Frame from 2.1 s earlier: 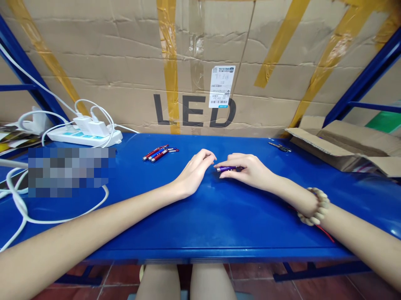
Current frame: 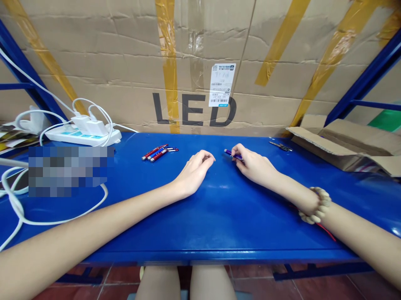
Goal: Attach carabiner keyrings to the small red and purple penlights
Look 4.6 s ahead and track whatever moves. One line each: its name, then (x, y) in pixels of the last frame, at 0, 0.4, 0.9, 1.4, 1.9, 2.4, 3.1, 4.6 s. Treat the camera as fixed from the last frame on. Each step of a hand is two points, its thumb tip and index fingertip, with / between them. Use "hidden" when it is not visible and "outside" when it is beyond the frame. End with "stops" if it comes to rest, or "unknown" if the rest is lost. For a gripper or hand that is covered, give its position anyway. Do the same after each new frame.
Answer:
purple penlight: (233, 155) (237, 153) (237, 151) (233, 152) (233, 152) (233, 152) (233, 151) (244, 150)
red penlight: (159, 155) (159, 155) (159, 155) (159, 155) (159, 155) (159, 155) (184, 152) (217, 168)
left hand: (212, 157)/(216, 162) (213, 159)/(216, 164) (214, 161)/(216, 165) (213, 168)/(217, 167) (215, 171)/(218, 171) (185, 157)/(172, 151) (190, 159)/(197, 157) (217, 171)/(213, 169)
right hand: (239, 160)/(230, 156) (239, 158)/(230, 159) (240, 159)/(231, 156) (239, 160)/(231, 155) (239, 160)/(232, 155) (238, 160)/(231, 156) (243, 158)/(233, 154) (218, 173)/(213, 170)

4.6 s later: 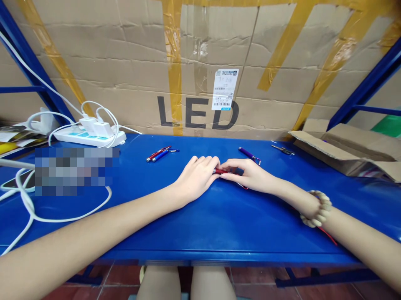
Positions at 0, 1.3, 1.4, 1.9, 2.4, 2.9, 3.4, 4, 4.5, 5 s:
red penlight: (221, 171) (230, 167) (230, 167) (229, 169) (229, 169) (228, 170) (226, 169) (226, 170) (225, 171) (223, 172)
left hand: (219, 173)/(216, 171) (202, 151)/(206, 154) (202, 151)/(206, 154) (203, 152)/(207, 155) (203, 151)/(207, 155) stops

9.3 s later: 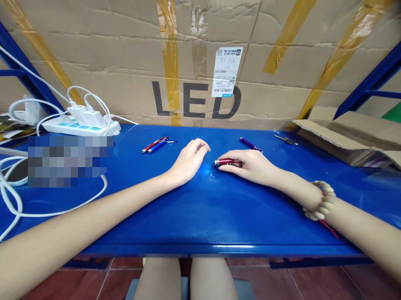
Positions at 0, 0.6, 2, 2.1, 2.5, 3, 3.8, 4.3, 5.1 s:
red penlight: (226, 162) (225, 160) (229, 165) (228, 164) (227, 162) (224, 157) (242, 142) stops
left hand: (205, 146)/(209, 152) (205, 147)/(210, 153) (205, 146)/(210, 152) (205, 146)/(210, 152) (205, 146)/(210, 152) (206, 148)/(210, 153) (203, 149)/(207, 151) (200, 152)/(206, 151) (195, 151)/(192, 148)
right hand: (221, 168)/(216, 163) (222, 165)/(216, 162) (220, 171)/(217, 167) (220, 171)/(217, 167) (221, 169)/(214, 164) (224, 158)/(215, 156) (237, 153)/(240, 152) (237, 153)/(239, 143) (236, 154)/(236, 145)

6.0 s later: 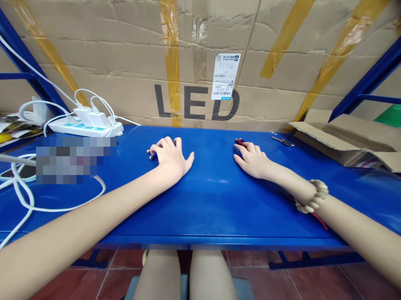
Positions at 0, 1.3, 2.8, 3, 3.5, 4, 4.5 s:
blue penlight: (157, 153) (185, 157) (212, 157) (214, 158) (221, 155) (226, 159) (224, 158)
left hand: (193, 152)/(174, 141) (206, 156)/(208, 149) (217, 160)/(208, 164) (220, 160)/(215, 162) (218, 155)/(211, 162) (222, 163)/(213, 168) (221, 161)/(217, 163)
right hand: (234, 154)/(235, 146) (228, 157)/(223, 151) (226, 156)/(216, 154) (222, 166)/(211, 156) (222, 159)/(212, 155) (219, 167)/(224, 162) (219, 165)/(216, 161)

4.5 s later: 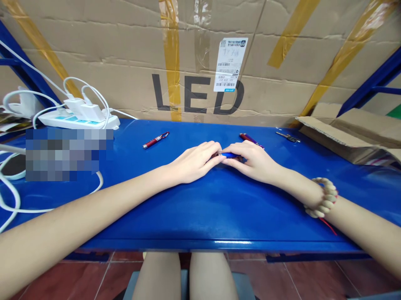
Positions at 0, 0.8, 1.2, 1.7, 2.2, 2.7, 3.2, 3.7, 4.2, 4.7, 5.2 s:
blue penlight: (229, 155) (231, 156) (229, 159) (230, 159) (229, 158) (228, 155) (225, 150) (235, 144) (239, 138) hidden hidden
red penlight: (153, 142) (153, 142) (153, 142) (153, 142) (153, 142) (153, 142) (153, 142) (152, 143) (153, 143) (160, 143) (174, 141)
left hand: (225, 158)/(220, 160) (223, 150)/(223, 144) (218, 147)/(216, 143) (216, 152)/(218, 146) (216, 148)/(222, 144) (215, 140)/(221, 142) (199, 148)/(200, 139) (185, 142)/(173, 139) (185, 141)/(172, 137) (187, 143)/(174, 136) (185, 144)/(189, 142)
right hand: (222, 162)/(218, 158) (222, 161)/(218, 154) (222, 165)/(220, 160) (221, 166)/(221, 161) (221, 166)/(221, 159) (223, 160)/(217, 155) (231, 154)/(227, 152) (236, 152)/(233, 148) (236, 151)/(234, 143) (230, 153)/(225, 149) (230, 153)/(225, 151)

